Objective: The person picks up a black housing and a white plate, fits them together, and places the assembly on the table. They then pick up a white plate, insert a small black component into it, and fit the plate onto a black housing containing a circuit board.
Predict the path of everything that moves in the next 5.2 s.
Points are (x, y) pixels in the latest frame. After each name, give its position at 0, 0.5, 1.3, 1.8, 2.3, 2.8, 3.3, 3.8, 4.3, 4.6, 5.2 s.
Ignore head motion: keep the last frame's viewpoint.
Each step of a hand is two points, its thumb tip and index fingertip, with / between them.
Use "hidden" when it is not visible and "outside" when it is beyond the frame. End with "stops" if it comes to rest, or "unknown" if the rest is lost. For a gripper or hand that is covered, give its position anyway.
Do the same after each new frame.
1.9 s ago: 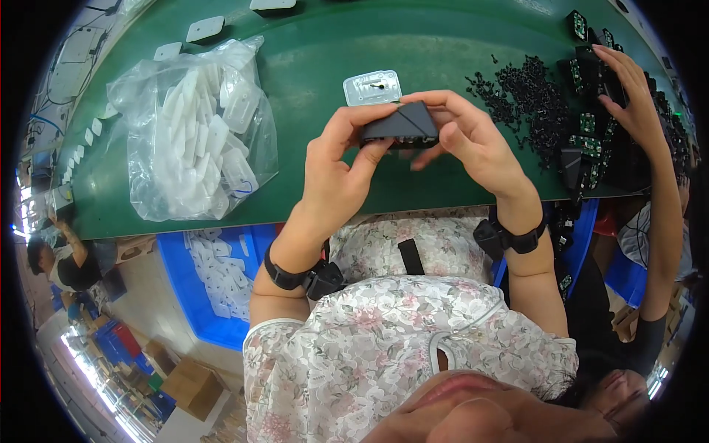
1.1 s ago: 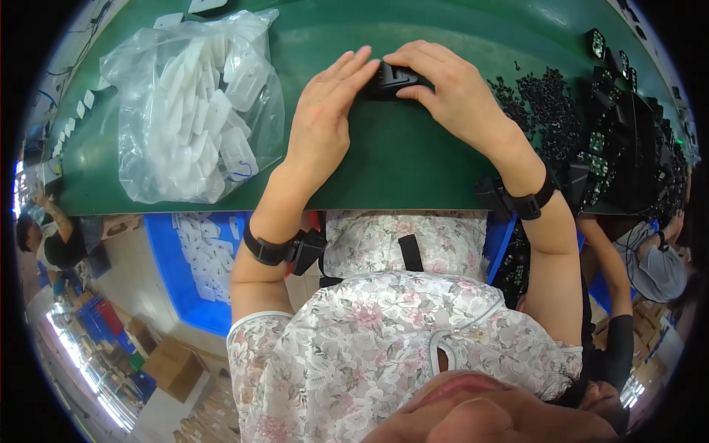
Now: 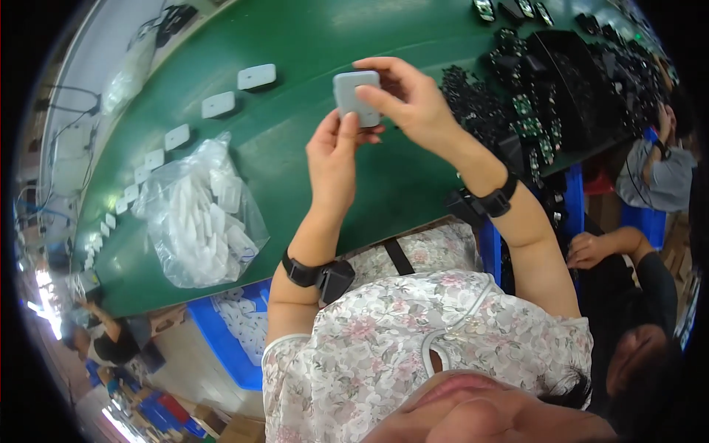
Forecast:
black housing: hidden hidden outside (377, 13) (377, 13) (377, 13) (377, 13) (377, 13) (377, 13) (377, 13) hidden
white plate: (357, 97) (335, 41) outside (379, 3) (379, 3) (379, 3) (379, 3) (379, 3) (379, 3) (379, 3) hidden
black housing: (511, 153) hidden hidden hidden hidden hidden hidden (545, 139) (556, 136) (477, 59) (472, 67)
white plate: hidden hidden hidden hidden hidden hidden hidden hidden (250, 267) (342, 121) (326, 132)
left hand: (350, 113)/(363, 105) (333, 130)/(319, 106) (265, 312)/(262, 312) (282, 303)/(273, 314) (287, 298)/(271, 300) (297, 274)/(295, 278) (282, 290)/(288, 289) (235, 304)/(247, 303) (244, 259)/(249, 248) (354, 118)/(331, 109) (331, 151)/(310, 124)
right hand: (362, 93)/(357, 68) (342, 25)/(343, 8) outside outside (423, 8)/(412, 0) (419, 35)/(409, 30) (520, 59)/(508, 52) (528, 139)/(538, 112) (539, 126)/(548, 101) (472, 49)/(472, 23) (497, 66)/(460, 52)

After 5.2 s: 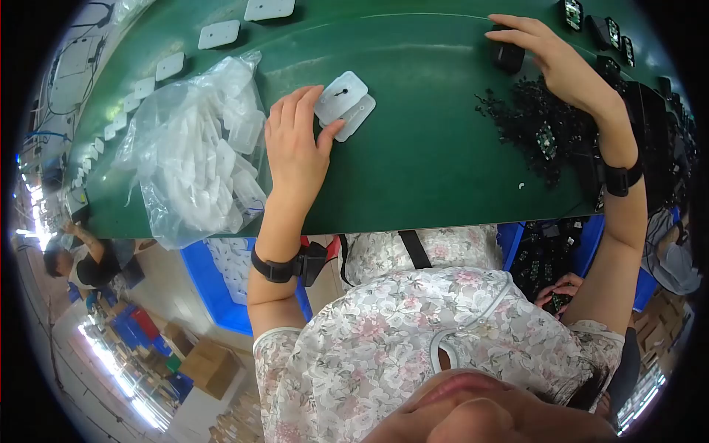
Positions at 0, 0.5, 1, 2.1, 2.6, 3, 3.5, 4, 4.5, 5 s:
black housing: (507, 50) (441, 23) (386, 44) (348, 62) (349, 50) (350, 40) (351, 28) stops
white plate: (340, 96) (352, 66) (360, 65) (356, 73) (337, 42) (314, 31) (365, 19) stops
white plate: (356, 119) (364, 95) (375, 132) (360, 155) (360, 155) (360, 155) (360, 155) (360, 155) (377, 154) (411, 121)
left hand: (340, 120)/(320, 87) (345, 86)/(338, 55) (357, 148)/(355, 122) (348, 80)/(341, 69) (344, 56)/(353, 60) (320, 34)/(331, 43) (313, 119)/(296, 102) (338, 156)/(326, 129) (362, 169)/(350, 149) (390, 139)/(394, 124)
right hand: (528, 55)/(493, 34) (463, 32)/(449, 3) (405, 45)/(393, 17) (370, 52)/(364, 46) (349, 33)/(353, 17) outside (494, 106)/(497, 99) (460, 116)/(470, 106) (452, 132)/(457, 127) (451, 127)/(453, 125)

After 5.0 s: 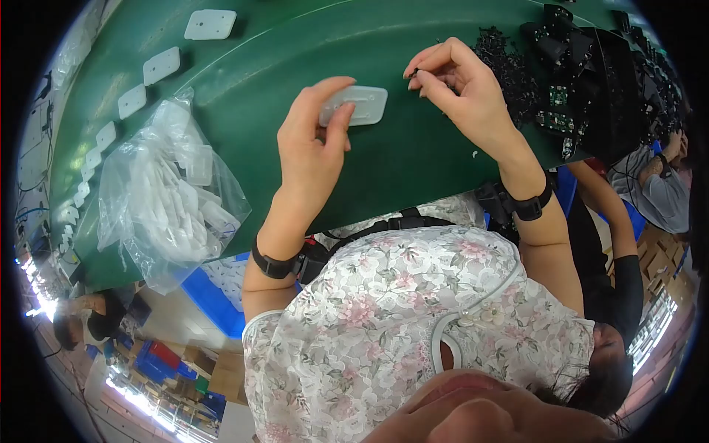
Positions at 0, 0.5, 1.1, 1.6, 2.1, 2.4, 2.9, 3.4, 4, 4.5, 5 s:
white plate: (354, 105) (384, 99) (388, 114) (383, 103) (380, 93) (383, 95) (399, 111) (386, 93) (327, 84) (342, 86) hidden
small black component: (414, 73) (400, 87) (380, 90) (382, 87) (376, 94) (377, 99) (383, 104) (350, 82) (311, 81) (347, 77) hidden
black housing: hidden hidden hidden hidden hidden hidden hidden hidden (514, 89) (417, 16) (348, 83)
left hand: (349, 106)/(349, 87) (381, 93)/(388, 75) (376, 99)/(375, 90) (374, 100)/(364, 78) (369, 103)/(372, 90) (377, 107)/(376, 99) (377, 108)/(377, 103) (326, 76)/(334, 68) (341, 96)/(298, 60) (334, 100)/(333, 59) (313, 113)/(333, 77)
right hand: (422, 74)/(425, 71) (408, 97)/(407, 79) (400, 111)/(400, 95) (400, 100)/(408, 93) (395, 99)/(400, 95) (390, 100)/(394, 96) (397, 110)/(407, 83) (431, 59)/(447, 37) (502, 97)/(498, 45) (427, 29)/(419, 0) (370, 91)/(350, 75)

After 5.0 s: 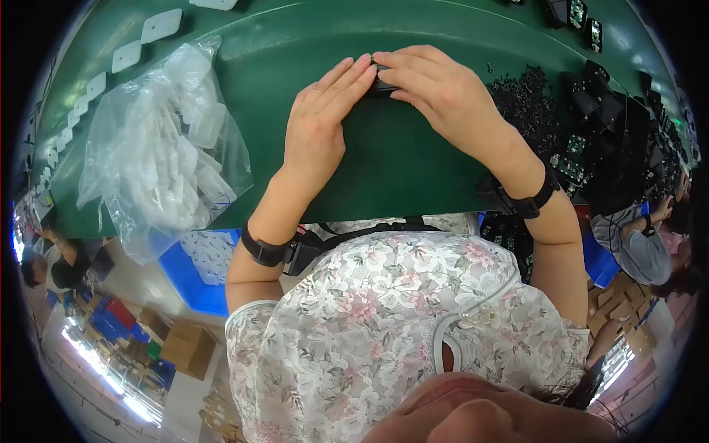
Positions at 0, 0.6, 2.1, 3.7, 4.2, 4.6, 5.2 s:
black housing: (382, 81) (385, 87) hidden hidden hidden hidden outside
white plate: hidden hidden hidden (421, 84) (420, 95) (421, 104) (363, 79)
small black component: hidden hidden hidden (424, 101) (411, 105) (413, 111) (354, 73)
left hand: (339, 101)/(370, 71) (361, 107)/(372, 64) (212, 129)/(201, 114) (411, 102)/(408, 77) (411, 111)/(409, 106) (411, 116)/(412, 112) (344, 51)/(351, 49)
right hand: (401, 93)/(388, 74) (398, 78)/(383, 62) outside (439, 108)/(445, 105) (423, 113)/(430, 110) (427, 115)/(444, 101) outside

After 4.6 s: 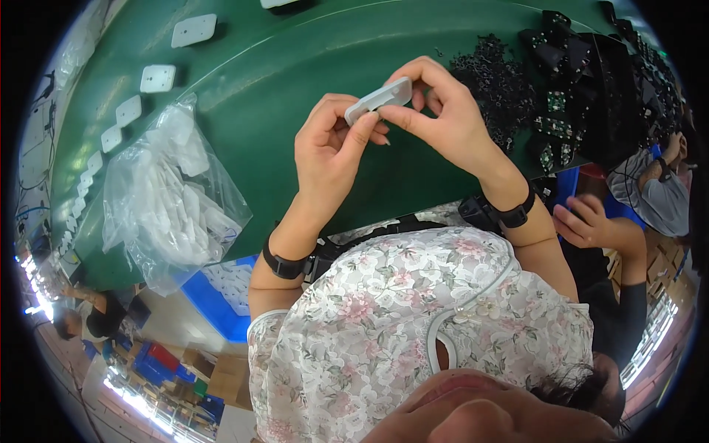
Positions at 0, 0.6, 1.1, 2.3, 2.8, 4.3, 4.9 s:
white plate: (378, 101) (324, 92) (316, 88) hidden (356, 53) hidden hidden
small black component: (372, 110) (315, 89) (314, 82) hidden hidden hidden hidden
black housing: hidden hidden (411, 12) (357, 78) (338, 37) hidden hidden
left hand: (371, 115)/(372, 111) (299, 72)/(306, 68) (333, 97)/(299, 69) (337, 109)/(342, 72) (349, 70)/(338, 54) (195, 176)/(176, 177) (311, 133)/(312, 108)
right hand: (387, 110)/(400, 92) outside (425, 6)/outside (386, 83)/(354, 64) (369, 47)/(353, 20) outside (437, 89)/(440, 80)

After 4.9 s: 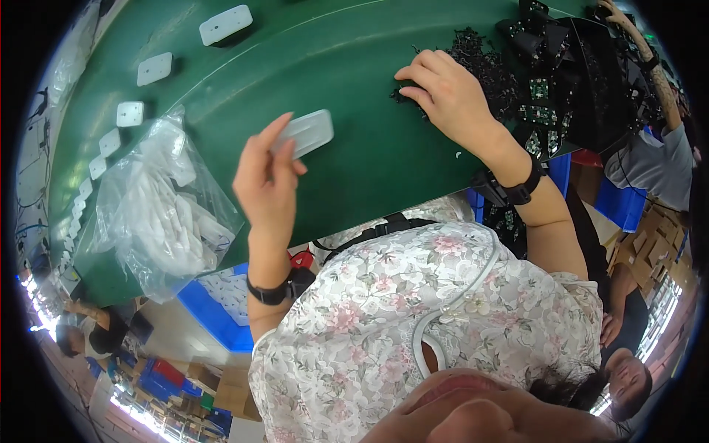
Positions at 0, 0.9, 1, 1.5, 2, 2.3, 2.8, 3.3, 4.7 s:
white plate: (304, 134) (347, 99) (344, 102) (343, 97) (343, 96) (336, 101) (346, 106) (275, 113) (306, 92)
small black component: hidden (357, 103) (355, 103) (345, 103) (338, 108) (335, 107) (337, 111) (268, 106) hidden
left hand: (284, 143)/(283, 118) (346, 106)/(350, 91) (344, 107)/(348, 94) (331, 112)/(327, 91) (338, 114)/(335, 110) (330, 114)/(328, 111) (329, 121)/(333, 110) (257, 88)/(261, 80) (298, 109)/(293, 79)
right hand: (406, 88)/(408, 78) (364, 95)/(360, 85) (358, 97)/(354, 88) (361, 106)/(362, 99) (352, 107)/(358, 106) (356, 99)/(366, 84) (349, 112)/(358, 95) outside (397, 34)/(388, 2)

